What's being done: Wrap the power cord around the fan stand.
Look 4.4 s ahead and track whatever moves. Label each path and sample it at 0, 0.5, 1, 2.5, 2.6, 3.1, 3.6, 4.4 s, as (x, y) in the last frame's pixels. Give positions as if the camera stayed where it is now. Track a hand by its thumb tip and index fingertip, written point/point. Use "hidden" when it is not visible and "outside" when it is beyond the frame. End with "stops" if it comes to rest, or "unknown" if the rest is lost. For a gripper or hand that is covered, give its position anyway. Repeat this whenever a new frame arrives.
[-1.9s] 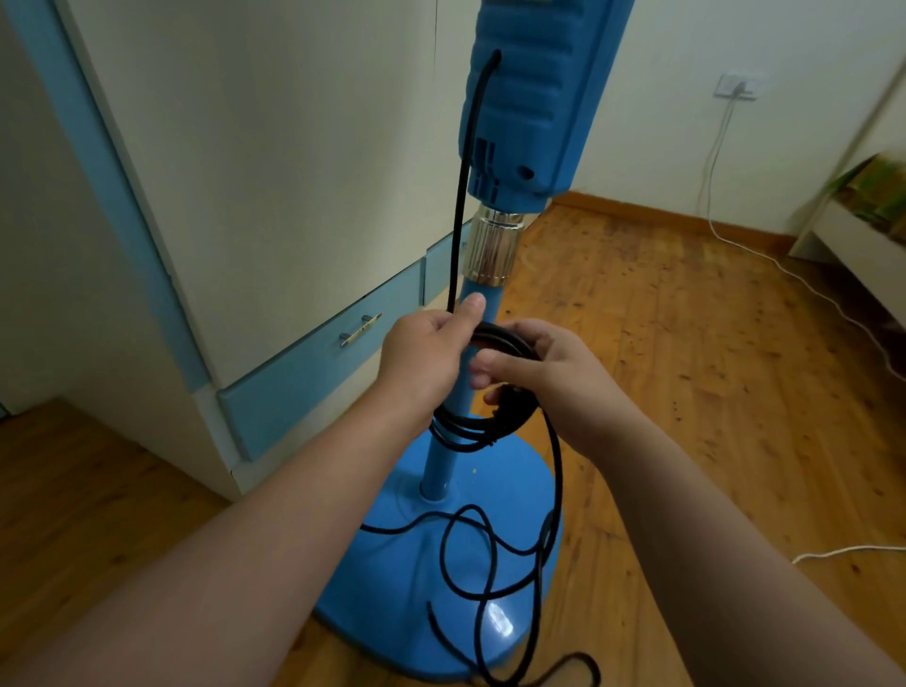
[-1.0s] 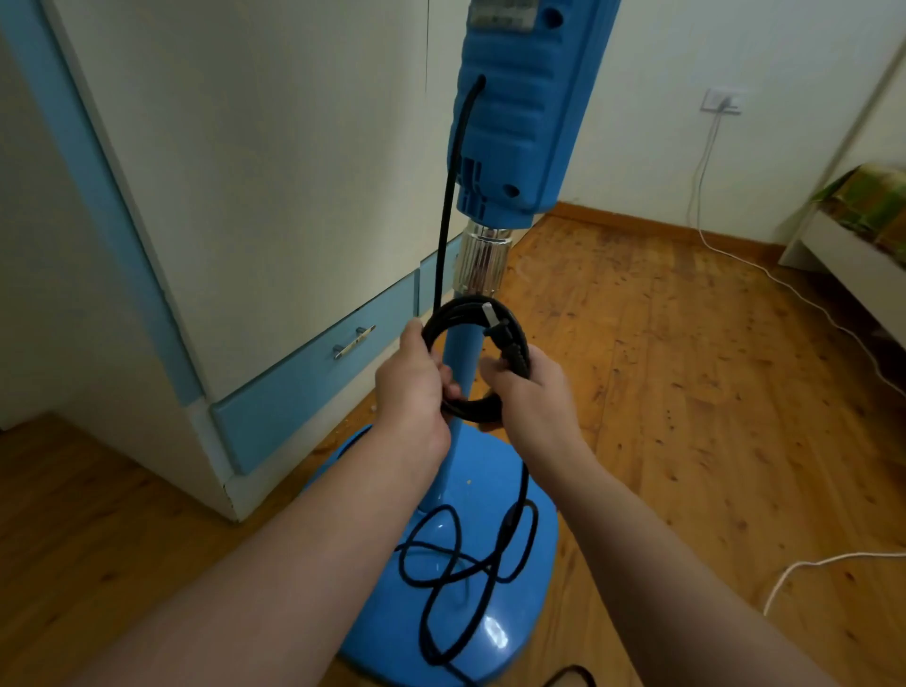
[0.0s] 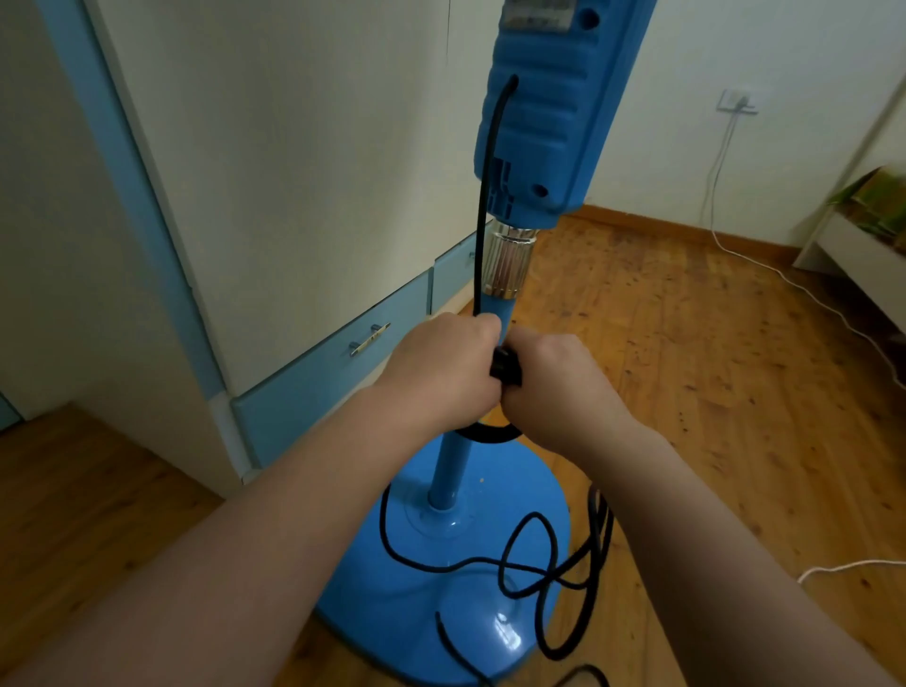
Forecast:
black power cord: (495, 390) (497, 340) (511, 361) (465, 339) (466, 343) (487, 348) (478, 410) (481, 393)
left hand: (480, 360)/(484, 354) (464, 311)/(471, 325) (506, 361)/(497, 347) (437, 320)/(445, 306) (440, 332)/(445, 319) (480, 354)/(483, 337) (560, 341)/(530, 362) (478, 312)/(477, 348)
right hand: (510, 370)/(503, 365) (502, 347)/(509, 341) (533, 351)/(534, 358) (444, 373)/(472, 343) (442, 375)/(474, 345) (482, 360)/(510, 363) (477, 408)/(474, 387) (456, 414)/(479, 397)

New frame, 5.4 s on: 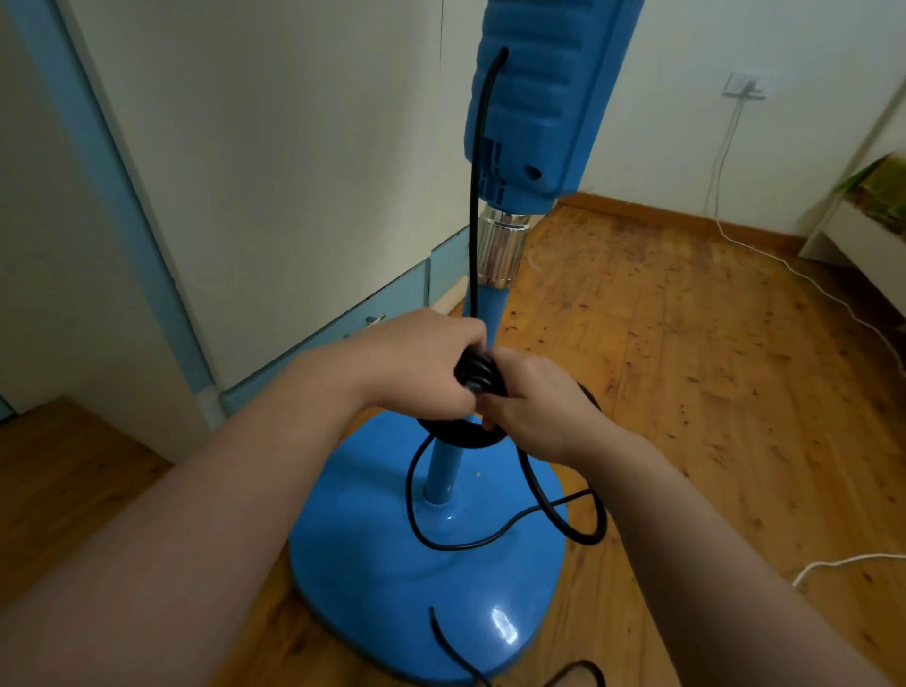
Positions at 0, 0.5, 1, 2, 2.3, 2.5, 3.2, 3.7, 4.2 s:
black power cord: (473, 397) (459, 381) (449, 367) (437, 353) (423, 348) (433, 356) (405, 321) (389, 315) (458, 324)
left hand: (468, 390)/(475, 376) (441, 342)/(462, 338) (408, 330)/(435, 320) (396, 330)/(422, 332) (388, 323)/(408, 323) (398, 334)/(407, 340) (371, 300)/(388, 288) (358, 300)/(373, 289) (420, 297)/(441, 297)
right hand: (461, 388)/(470, 382) (490, 330)/(475, 370) (523, 336)/(521, 358) (491, 315)/(519, 370) (458, 374)/(540, 381) (495, 366)/(550, 379) (563, 334)/(554, 314) (501, 349)/(527, 365) (452, 328)/(478, 334)

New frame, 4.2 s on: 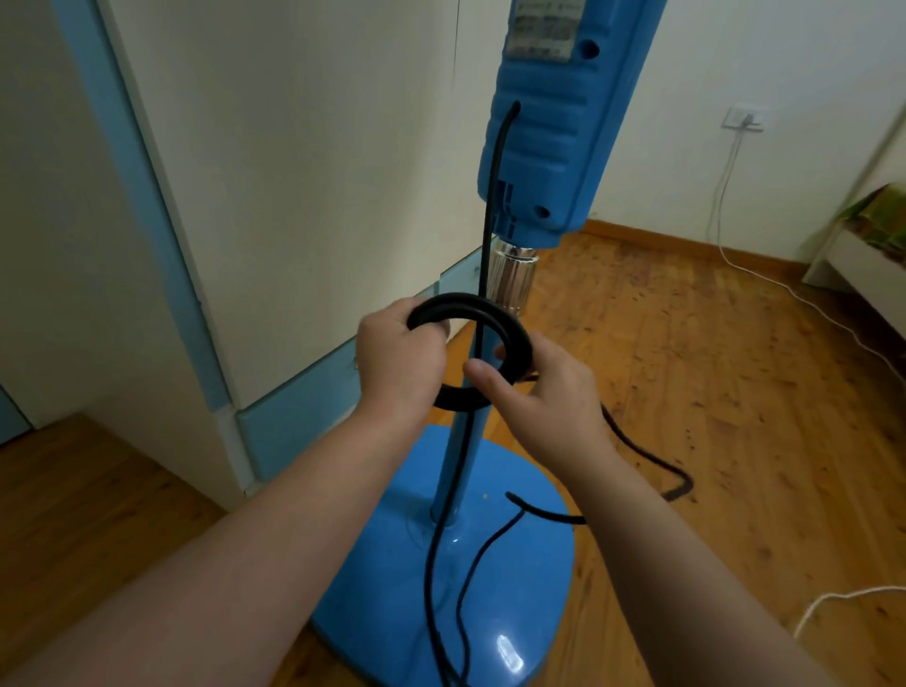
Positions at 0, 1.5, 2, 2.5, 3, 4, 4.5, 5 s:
black power cord: (470, 351) (460, 388) (449, 339) (446, 346) (475, 351) (494, 347) (465, 323) (493, 331)
left hand: (434, 324)/(455, 325) (467, 363)/(458, 359) (418, 332)/(412, 314) (420, 338)/(414, 324) (443, 340)/(446, 329) (463, 342)/(453, 328) (441, 334)/(424, 323) (459, 333)/(455, 293)
right hand: (465, 355)/(489, 360) (471, 370)/(492, 392) (451, 440)/(449, 353) (463, 390)/(463, 364) (459, 386)/(478, 364) (486, 351)/(494, 364) (468, 347)/(471, 347) (499, 353)/(495, 334)

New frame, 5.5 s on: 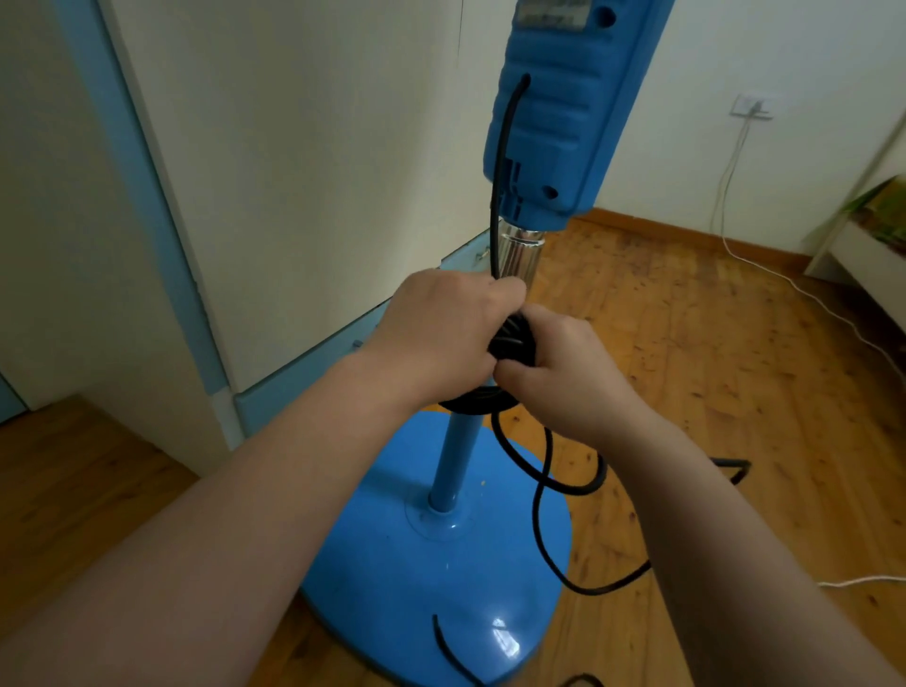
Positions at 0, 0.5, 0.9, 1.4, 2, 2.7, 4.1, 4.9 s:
black power cord: (495, 361) (489, 342) (480, 325) (474, 338) (481, 325) (474, 290) (480, 369) (500, 323)
left hand: (488, 327)/(497, 312) (459, 316)/(450, 306) (451, 315)/(451, 308) (474, 317)/(484, 303) (461, 313)/(467, 296) (444, 292)/(444, 274) (464, 338)/(492, 307) (459, 318)/(479, 291)
right hand: (496, 359)/(493, 349) (483, 352)/(499, 360) (480, 329)/(486, 312) (485, 322)/(484, 315) (490, 338)/(498, 325) (454, 317)/(469, 314) (473, 366)/(460, 317) (477, 348)/(473, 344)

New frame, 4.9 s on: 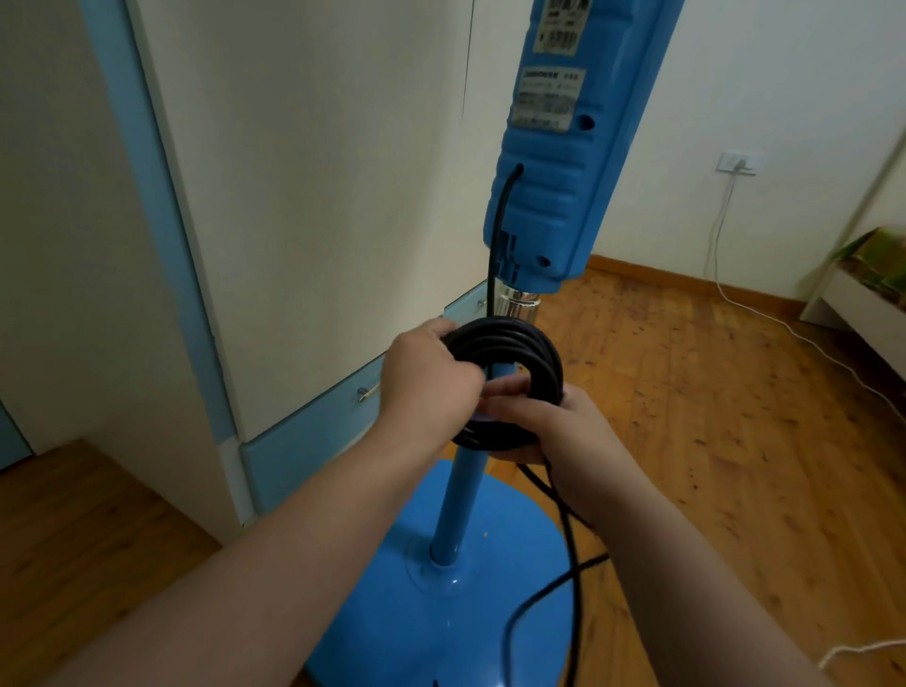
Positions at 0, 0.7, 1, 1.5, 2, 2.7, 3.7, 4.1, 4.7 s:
black power cord: (500, 382) (512, 372) (513, 382) (474, 441) (497, 370) (486, 349) (481, 423) (477, 377) (446, 356)
left hand: (462, 377)/(480, 353) (503, 390)/(496, 372) (495, 393)/(500, 365) (484, 423)/(485, 421) (490, 338)/(483, 338) (476, 341)/(468, 370) (472, 399)/(481, 385) (461, 363)/(457, 353) (427, 364)/(416, 344)
right hand: (479, 407)/(474, 402) (521, 377)/(537, 397) (522, 382)/(537, 394) (477, 438)/(494, 436) (510, 396)/(499, 378) (475, 384)/(468, 364) (459, 428)/(475, 425) (456, 427)/(464, 392) (505, 359)/(484, 383)

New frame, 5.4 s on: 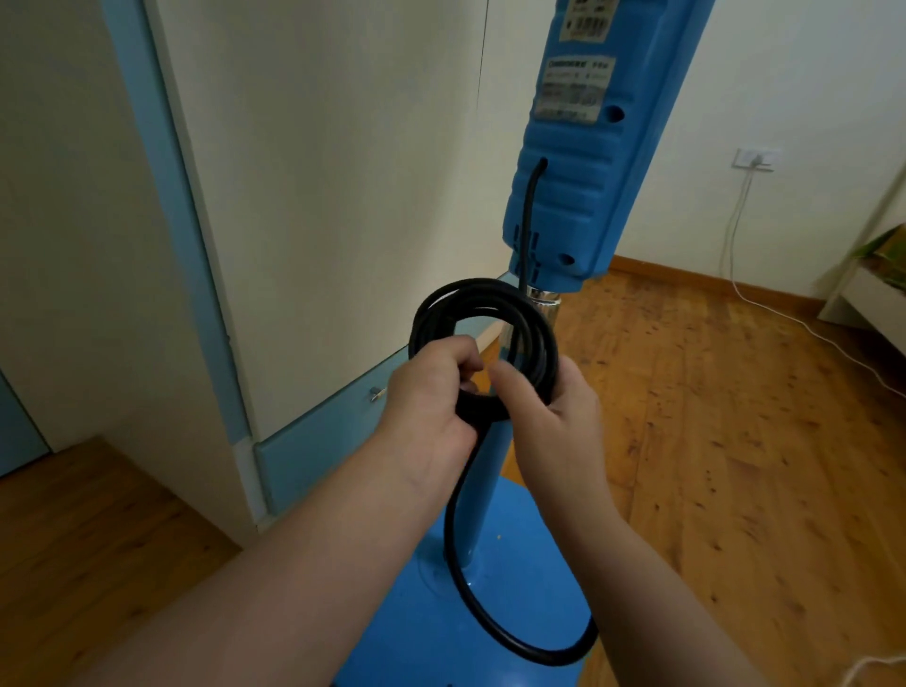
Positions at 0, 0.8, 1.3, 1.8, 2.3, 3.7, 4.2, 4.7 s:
black power cord: (483, 350) (469, 426) (489, 380) (497, 357) (491, 337) (495, 429) (496, 358) (494, 390)
left hand: (483, 376)/(464, 366) (485, 388)/(495, 386) (491, 350)/(484, 336) (477, 333)/(475, 322) (468, 334)/(463, 316) (499, 378)/(517, 364) (461, 334)/(455, 324) (479, 390)/(488, 356)
right hand: (488, 364)/(497, 380) (494, 418)/(494, 412) (481, 398)/(501, 389) (508, 349)/(539, 323) (504, 358)/(513, 378) (497, 424)/(518, 415) (480, 387)/(492, 395) (486, 392)/(497, 384)

